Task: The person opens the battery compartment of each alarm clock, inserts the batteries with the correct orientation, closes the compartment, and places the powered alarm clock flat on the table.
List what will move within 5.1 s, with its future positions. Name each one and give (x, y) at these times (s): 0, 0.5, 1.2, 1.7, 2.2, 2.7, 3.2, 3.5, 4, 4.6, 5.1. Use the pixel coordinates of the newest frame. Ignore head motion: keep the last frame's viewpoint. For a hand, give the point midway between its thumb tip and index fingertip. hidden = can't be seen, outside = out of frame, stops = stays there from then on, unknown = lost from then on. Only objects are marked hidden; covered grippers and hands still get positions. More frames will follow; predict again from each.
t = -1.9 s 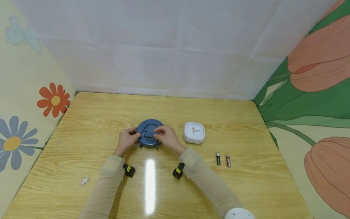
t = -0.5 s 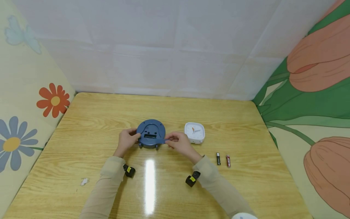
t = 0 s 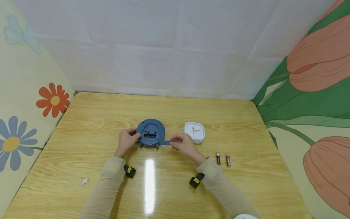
blue battery cover: (165, 143) (169, 146) (171, 149) (172, 153) (174, 154) stops
right hand: (170, 143) (173, 146) (175, 150) (176, 154) (177, 155) (178, 155) (179, 155) (179, 155) (179, 154) (183, 153) (189, 152)

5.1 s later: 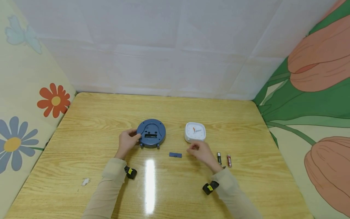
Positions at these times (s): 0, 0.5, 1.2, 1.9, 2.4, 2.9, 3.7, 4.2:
right hand: (190, 152) (199, 149) (211, 148) (223, 149) (228, 151) (230, 155) (232, 159) (232, 160)

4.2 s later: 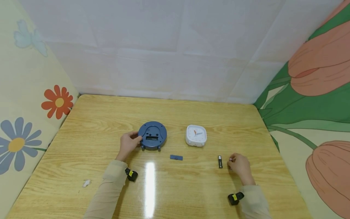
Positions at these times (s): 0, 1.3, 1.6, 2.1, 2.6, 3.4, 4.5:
red battery: (231, 161) (218, 151) (214, 150) (207, 145) (198, 144) (187, 143) (173, 140)
right hand: (233, 163) (220, 149) (215, 146) (207, 142) (199, 141) (187, 140) (172, 139)

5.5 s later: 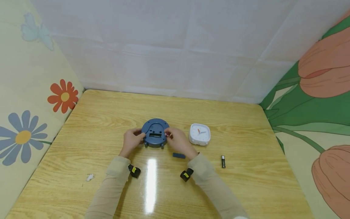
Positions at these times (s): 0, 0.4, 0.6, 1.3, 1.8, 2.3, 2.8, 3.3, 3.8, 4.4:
red battery: (167, 136) (163, 134) (161, 134) (160, 133) (158, 135) (157, 135) (158, 135) (157, 135) stops
right hand: (166, 136) (162, 133) (161, 133) (160, 134) (158, 135) (159, 136) (161, 135) (160, 136) stops

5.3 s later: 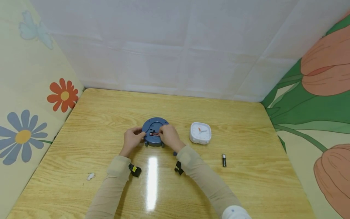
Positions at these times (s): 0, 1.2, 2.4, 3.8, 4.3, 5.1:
right hand: (159, 135) (162, 135) (166, 136) (181, 148) (182, 152) (182, 157)

